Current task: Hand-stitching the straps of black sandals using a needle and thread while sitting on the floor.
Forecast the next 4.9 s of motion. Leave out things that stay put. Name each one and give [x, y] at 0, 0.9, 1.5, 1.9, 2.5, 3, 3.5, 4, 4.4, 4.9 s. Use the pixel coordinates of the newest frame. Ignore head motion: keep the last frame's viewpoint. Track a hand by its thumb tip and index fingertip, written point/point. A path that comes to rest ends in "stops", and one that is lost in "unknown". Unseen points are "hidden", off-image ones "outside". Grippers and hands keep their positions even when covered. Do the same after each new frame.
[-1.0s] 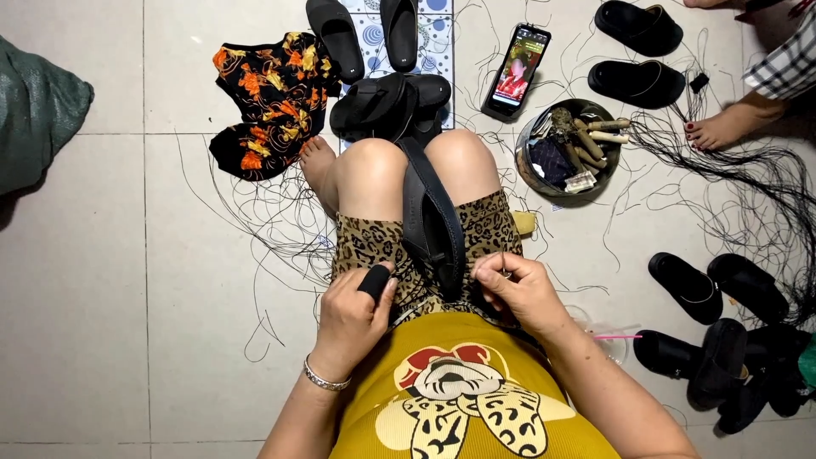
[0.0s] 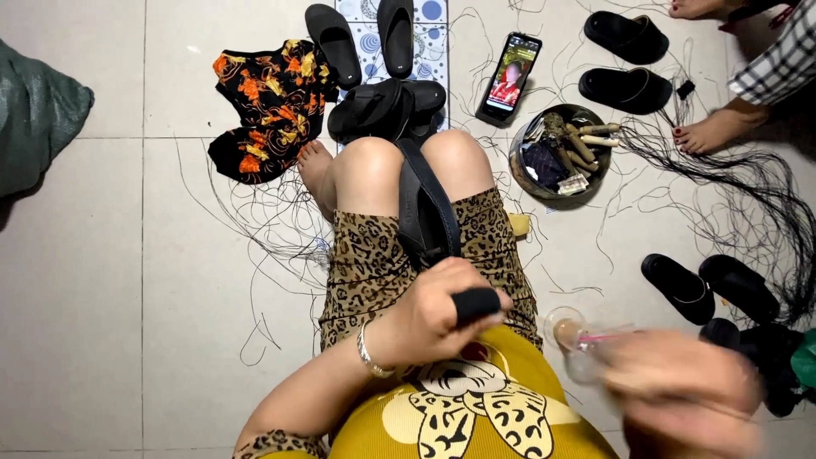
wooden-handled stitching needle: hidden hidden [556, 296] [582, 277] [559, 268] [562, 272] [450, 309] [448, 305] [441, 314] [443, 307]
black stitching thread: [507, 310] [315, 283] [217, 306] [279, 281] [314, 283] [260, 285] [420, 305] [412, 305] stops
left hand: [501, 314]/[500, 304] [316, 300]/[311, 265] [29, 312]/[50, 336] [242, 296]/[242, 278] [304, 276]/[306, 273] [192, 306]/[192, 307] [415, 315]/[416, 324] [407, 332]/[406, 328] [410, 316]/[408, 312] [422, 319]/[413, 308]

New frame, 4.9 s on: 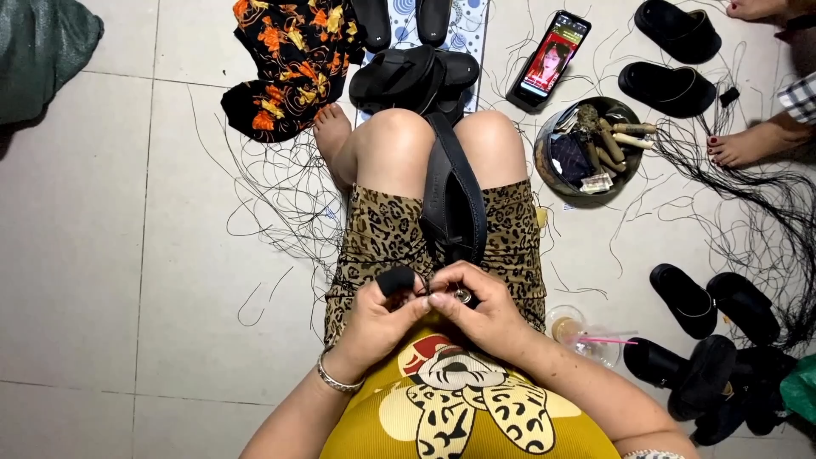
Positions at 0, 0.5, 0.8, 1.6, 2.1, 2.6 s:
wooden-handled stitching needle: [462, 295] [479, 292] [467, 296] [602, 272] [695, 255] [589, 255]
black stitching thread: [426, 286] [371, 265] [249, 264] [196, 305] [318, 261] [196, 258]
left hand: [437, 304]/[429, 292] [299, 237]/[294, 253] [115, 255]/[125, 269] [25, 323]/[34, 328] [423, 251]/[421, 234] [5, 317]/[35, 308]
right hand: [432, 298]/[431, 290] [450, 287]/[445, 288] [454, 302]/[443, 286] unknown

